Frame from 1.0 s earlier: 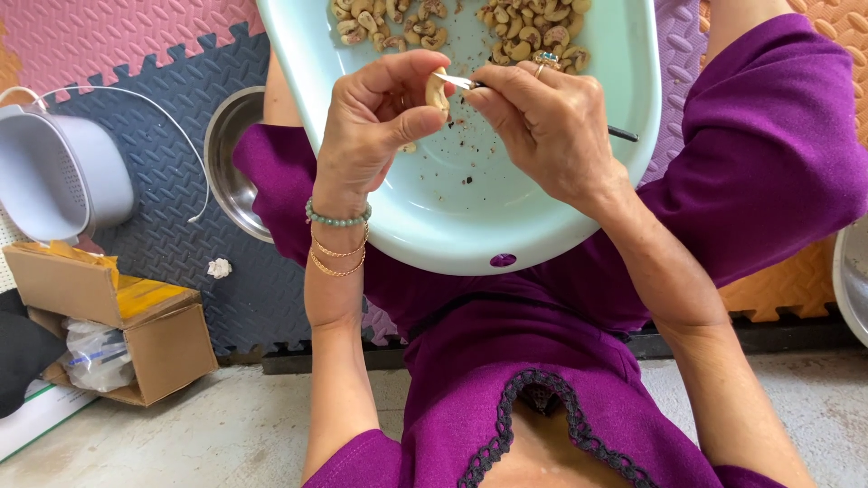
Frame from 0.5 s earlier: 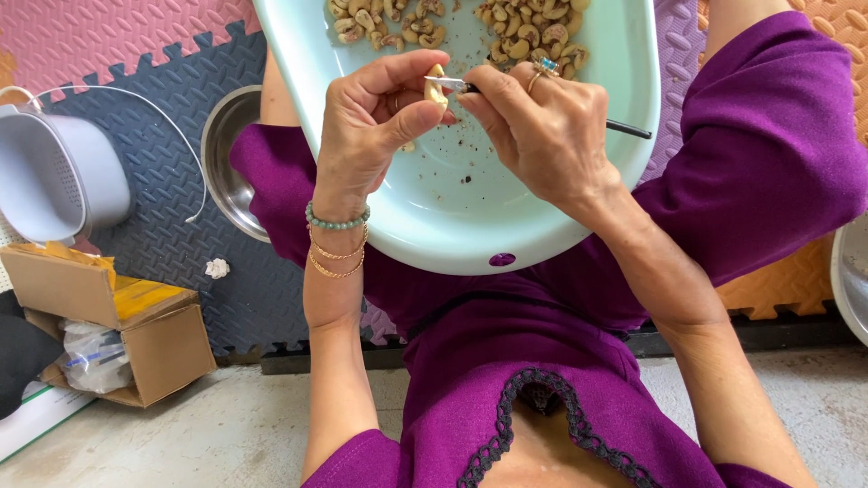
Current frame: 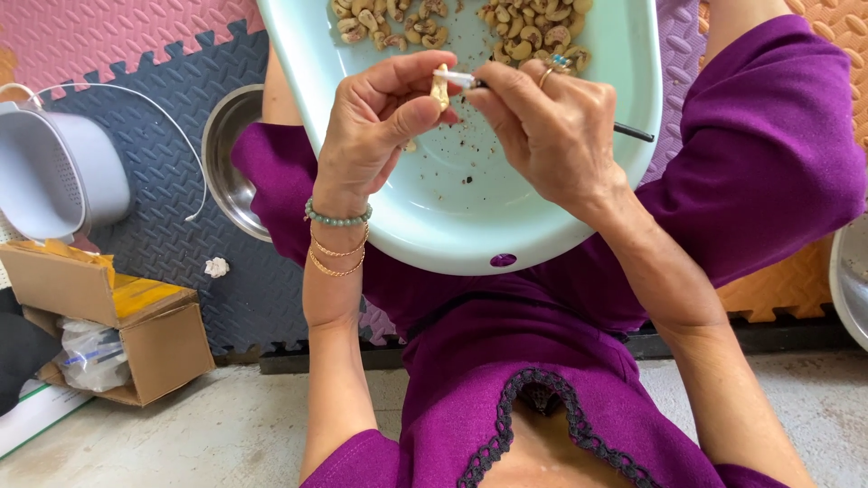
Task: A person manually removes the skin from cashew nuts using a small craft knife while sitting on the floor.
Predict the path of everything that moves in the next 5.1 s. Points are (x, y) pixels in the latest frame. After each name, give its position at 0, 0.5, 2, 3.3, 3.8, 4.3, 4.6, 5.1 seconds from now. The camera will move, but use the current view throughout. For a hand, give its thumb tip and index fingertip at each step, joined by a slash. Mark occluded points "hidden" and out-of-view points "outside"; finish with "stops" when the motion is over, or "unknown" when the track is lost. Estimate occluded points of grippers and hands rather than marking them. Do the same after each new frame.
black-handled craft knife: (476, 83) (473, 86) (470, 97) (469, 95) (471, 95) (475, 83) (468, 91) (463, 103)
cashew nut: (439, 88) (436, 87) (434, 79) (433, 99) (429, 94) (435, 101) (434, 87) (422, 80)
left hand: (432, 116)/(440, 55) (427, 110)/(438, 57) (425, 118)/(430, 48) (415, 124)/(433, 71) (409, 116)/(425, 62) (412, 118)/(429, 70) (424, 123)/(432, 53) (434, 127)/(412, 54)
right hand: (473, 84)/(482, 71) (472, 84)/(482, 74) (468, 105)/(471, 86) (465, 92)/(466, 72) (467, 96)/(471, 79) (471, 85)/(478, 69) (463, 98)/(469, 78) (459, 107)/(463, 90)

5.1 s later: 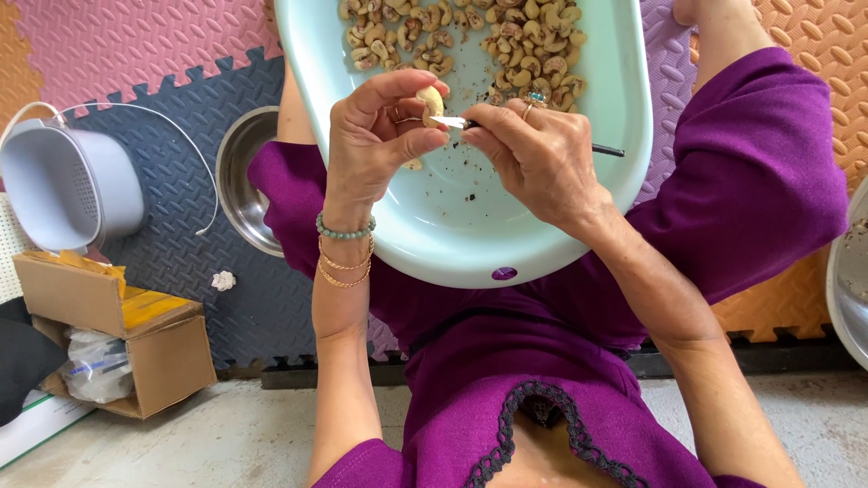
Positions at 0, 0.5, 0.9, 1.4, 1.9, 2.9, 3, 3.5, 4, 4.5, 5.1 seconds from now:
black-handled craft knife: (469, 125) (469, 122) (483, 119) (475, 121) (475, 129) (484, 111) (479, 113) (487, 104) (485, 113) (474, 122) (473, 115)
cashew nut: (431, 104) (436, 104) (432, 105) (436, 113) (437, 115) (426, 102) (432, 100) (450, 116) (436, 108) (442, 109) (445, 109)
left hand: (442, 147)/(422, 80) (442, 147)/(428, 74) (442, 147)/(425, 75) (447, 149)/(432, 83) (453, 153)/(440, 91) (418, 111)/(411, 82) (423, 114)/(415, 84) (449, 154)/(441, 91) (449, 145)/(437, 80) (452, 146)/(441, 84) (451, 142)/(446, 89)
right hand: (465, 128)/(469, 113) (465, 123)/(470, 107) (479, 115)/(483, 100) (472, 122)/(477, 110) (474, 135)/(476, 121) (460, 128)/(475, 97) (451, 132)/(465, 95) (461, 118)/(471, 93) (480, 121)/(478, 98) (471, 127)/(469, 111) (474, 110)/(477, 96)

